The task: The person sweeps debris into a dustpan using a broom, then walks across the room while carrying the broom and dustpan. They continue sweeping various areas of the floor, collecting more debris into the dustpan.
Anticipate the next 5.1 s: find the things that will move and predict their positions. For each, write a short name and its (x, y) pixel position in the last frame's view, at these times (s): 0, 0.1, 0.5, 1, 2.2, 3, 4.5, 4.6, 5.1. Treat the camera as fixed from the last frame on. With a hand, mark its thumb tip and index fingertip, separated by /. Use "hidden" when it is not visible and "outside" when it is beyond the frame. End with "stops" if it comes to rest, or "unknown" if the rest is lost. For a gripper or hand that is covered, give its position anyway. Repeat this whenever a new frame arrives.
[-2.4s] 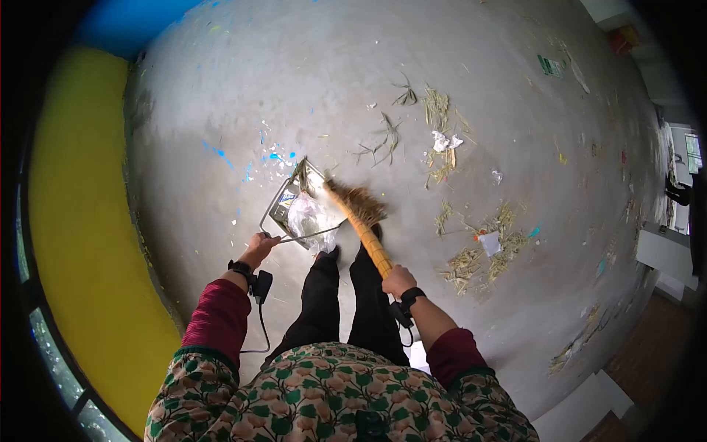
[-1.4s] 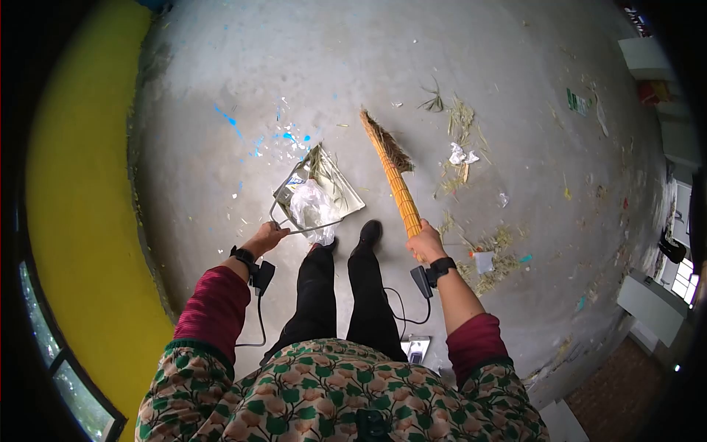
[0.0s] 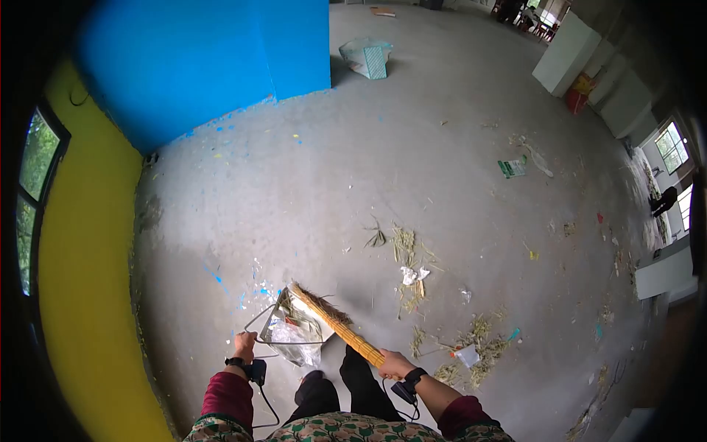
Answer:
straw hand broom: (335, 322) (350, 302) (385, 248) (451, 183) (452, 172) (486, 127) (463, 80) (469, 76) (447, 69)
metal dustpan with wire handle: (298, 323) (302, 315) (317, 265) (366, 203) (406, 163) (422, 121) (429, 96) (431, 88) (428, 77)
crumpled clear plastic bag: (295, 339) (296, 330) (313, 281) (362, 213) (403, 169) (421, 126) (425, 101) (427, 92) (430, 81)
left hand: (252, 342)/(255, 340) (250, 333)/(252, 331) (272, 281)/(269, 286) (336, 206)/(332, 210) (384, 169)/(382, 171) (404, 122)/(404, 126) (411, 94)/(413, 99) (415, 87)/(417, 91) (421, 77)/(421, 81)
right hand: (383, 375)/(379, 353) (391, 361)/(390, 338) (407, 320)/(408, 307) (461, 235)/(462, 232) (460, 203)/(463, 199) (491, 149)/(493, 150) (489, 93)/(484, 95) (485, 88)/(483, 89) (466, 77)/(465, 79)

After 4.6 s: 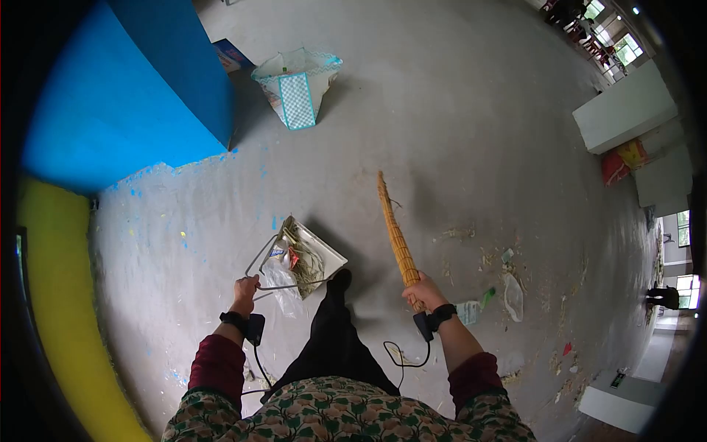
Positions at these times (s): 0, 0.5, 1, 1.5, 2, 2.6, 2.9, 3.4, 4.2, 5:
straw hand broom: (397, 234) (365, 191) (465, 121) (422, 76) (441, 67) (454, 33) (447, 35) (448, 21) (434, 7) (447, 2)
metal dustpan with wire handle: (302, 256) (330, 194) (356, 141) (382, 99) (394, 67) (401, 35) (405, 38) (410, 32) (402, 21) (406, 7)
crumpled clear plastic bag: (281, 281) (329, 207) (354, 152) (384, 106) (394, 72) (403, 38) (408, 42) (412, 35) (405, 23) (408, 9)
left hand: (256, 277)/(258, 286) (307, 206)/(307, 213) (326, 155)/(328, 154) (353, 99)/(352, 105) (376, 72)/(376, 74) (390, 34)/(391, 37) (395, 39)/(392, 41) (400, 33)/(398, 34) (397, 23)/(398, 23) (398, 5)/(396, 6)
right hand: (405, 295)/(409, 281) (385, 239)/(387, 235) (464, 151)/(466, 152) (456, 107)/(450, 104) (450, 84)/(450, 85) (470, 47)/(467, 48) (460, 48)/(461, 49) (466, 34)/(464, 34) (456, 14)/(451, 16) (459, 7)/(457, 8)

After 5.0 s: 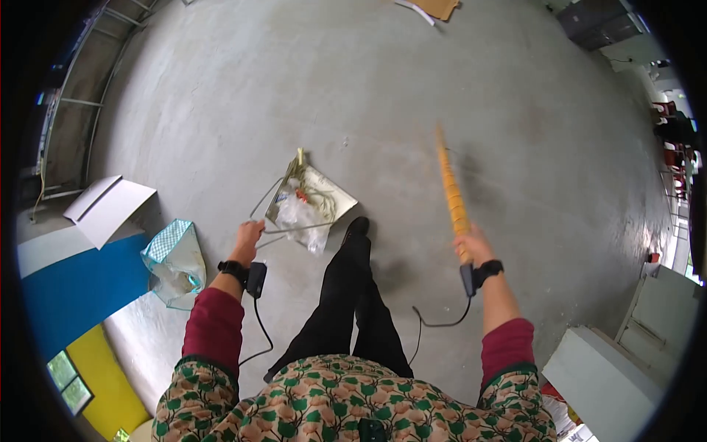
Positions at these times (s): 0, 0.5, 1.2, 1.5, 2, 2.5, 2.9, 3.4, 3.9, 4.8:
straw hand broom: (453, 190) (332, 189) (342, 181) (302, 225) (281, 236) (447, 117) (510, 91) (543, 76) (563, 78) (575, 28)
metal dustpan with wire handle: (309, 201) (305, 172) (244, 224) (243, 311) (245, 322) (282, 161) (394, 28) (455, 10) (498, 1) outside
crumpled clear plastic bag: (302, 220) (300, 187) (260, 242) (257, 318) (258, 335) (263, 197) (365, 41) (450, 15) (495, 3) outside
left hand: (264, 229)/(259, 232) (267, 196)/(266, 202) (232, 294)/(236, 300) (237, 352)/(246, 358) (233, 348)/(236, 355) (213, 209)/(213, 220) (324, 31)/(319, 39) outside outside outside
right hand: (454, 243)/(457, 230) (364, 249)/(370, 226) (436, 216)/(413, 185) (402, 239)/(375, 214) (370, 291)/(363, 262) (475, 196)/(474, 182) (539, 169)/(538, 148) (552, 116)/(551, 115) (554, 82)/(553, 86) (585, 42)/(584, 43)

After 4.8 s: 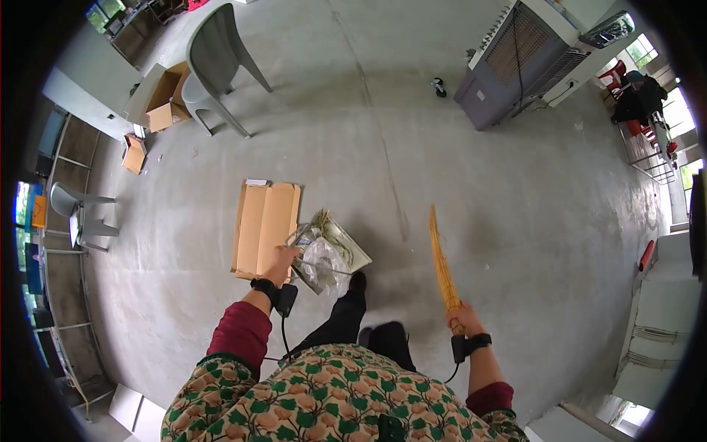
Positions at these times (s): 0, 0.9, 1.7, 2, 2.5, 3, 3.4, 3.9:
straw hand broom: (443, 265) (374, 122) (372, 47) (399, 29) (335, 15) (342, 8) outside outside
metal dustpan with wire handle: (328, 253) (344, 129) (320, 88) (315, 78) (315, 51) (306, 19) stops
crumpled clear plastic bag: (324, 263) (346, 138) (325, 94) (319, 84) (319, 53) (306, 21) (305, 15) (307, 15)
left hand: (300, 254)/(297, 255) (314, 143)/(313, 150) (303, 100)/(300, 103) (297, 90)/(298, 91) (294, 61)/(294, 59) (295, 25)/(295, 26) (290, 16)/(291, 18) (290, 17)/(291, 17)
right hand: (448, 316)/(450, 307) (413, 146)/(409, 144) (398, 62)/(396, 62) (410, 41)/(411, 43) (360, 17)/(357, 20) (354, 11)/(354, 13) outside outside

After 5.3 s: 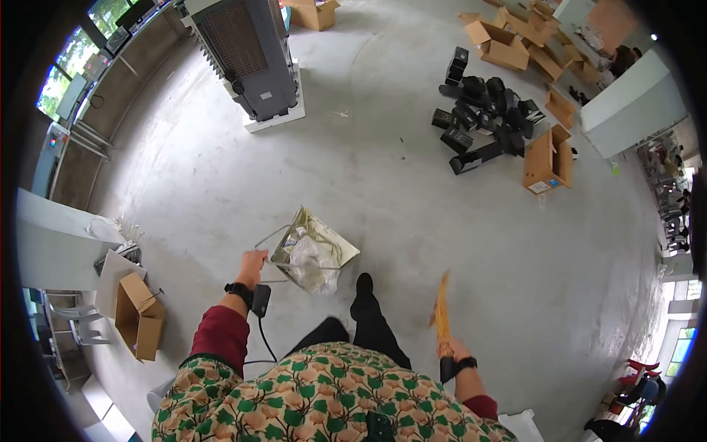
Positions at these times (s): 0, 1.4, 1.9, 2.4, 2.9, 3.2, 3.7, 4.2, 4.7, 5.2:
straw hand broom: (442, 312) (374, 93) (364, 117) (403, 70) (399, 32) (406, 12) (435, 0) outside (455, 2) outside
metal dustpan with wire handle: (313, 249) (335, 117) (330, 114) (337, 107) (352, 60) (358, 36) (379, 7) outside outside outside
crumpled clear plastic bag: (313, 263) (335, 124) (330, 121) (339, 113) (352, 65) (358, 40) (372, 9) outside outside outside
left hand: (265, 256)/(265, 261) (310, 132)/(310, 137) (312, 129)/(312, 134) (308, 119)/(310, 122) (318, 60)/(318, 62) (329, 35)/(328, 37) (353, 2)/(352, 3) outside outside outside
right hand: (440, 340)/(441, 341) (409, 108)/(405, 108) (405, 125)/(399, 127) (434, 89)/(430, 87) (428, 45)/(422, 48) (424, 23)/(422, 25) (437, 7)/(438, 9) outside/(449, 2) (452, 2)/(454, 5) outside

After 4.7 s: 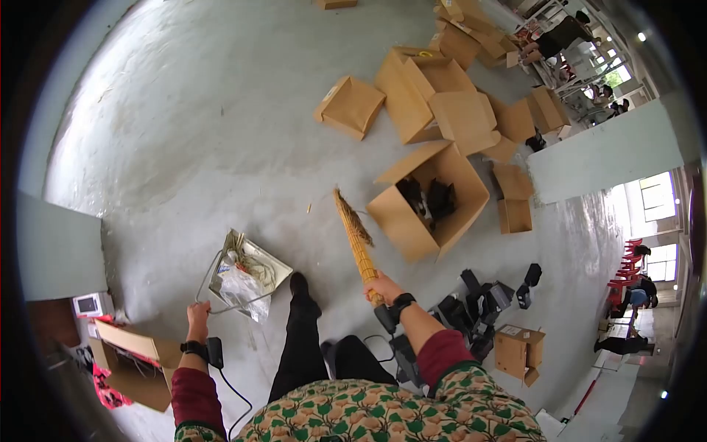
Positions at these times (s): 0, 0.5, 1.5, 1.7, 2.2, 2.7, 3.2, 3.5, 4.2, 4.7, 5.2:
straw hand broom: (357, 241) (256, 244) (275, 46) (303, 24) (355, 9) outside (410, 11) (390, 16) outside outside outside
metal dustpan with wire handle: (249, 272) (235, 249) (199, 120) (209, 80) (263, 16) outside outside (357, 0) outside outside outside
crumpled clear plastic bag: (243, 291) (238, 265) (196, 129) (206, 87) (258, 20) outside outside (353, 0) outside outside outside
left hand: (209, 305)/(209, 310) (205, 281)/(207, 287) (156, 141)/(157, 146) (168, 90)/(167, 93) (220, 10)/(218, 11) outside outside outside outside outside outside
right hand: (365, 290)/(366, 277) (306, 286)/(301, 273) (294, 64)/(295, 66) (311, 39)/(313, 42) (350, 16)/(349, 20) (372, 2)/(374, 6) (403, 12)/(406, 16) (386, 19)/(389, 22) outside outside outside

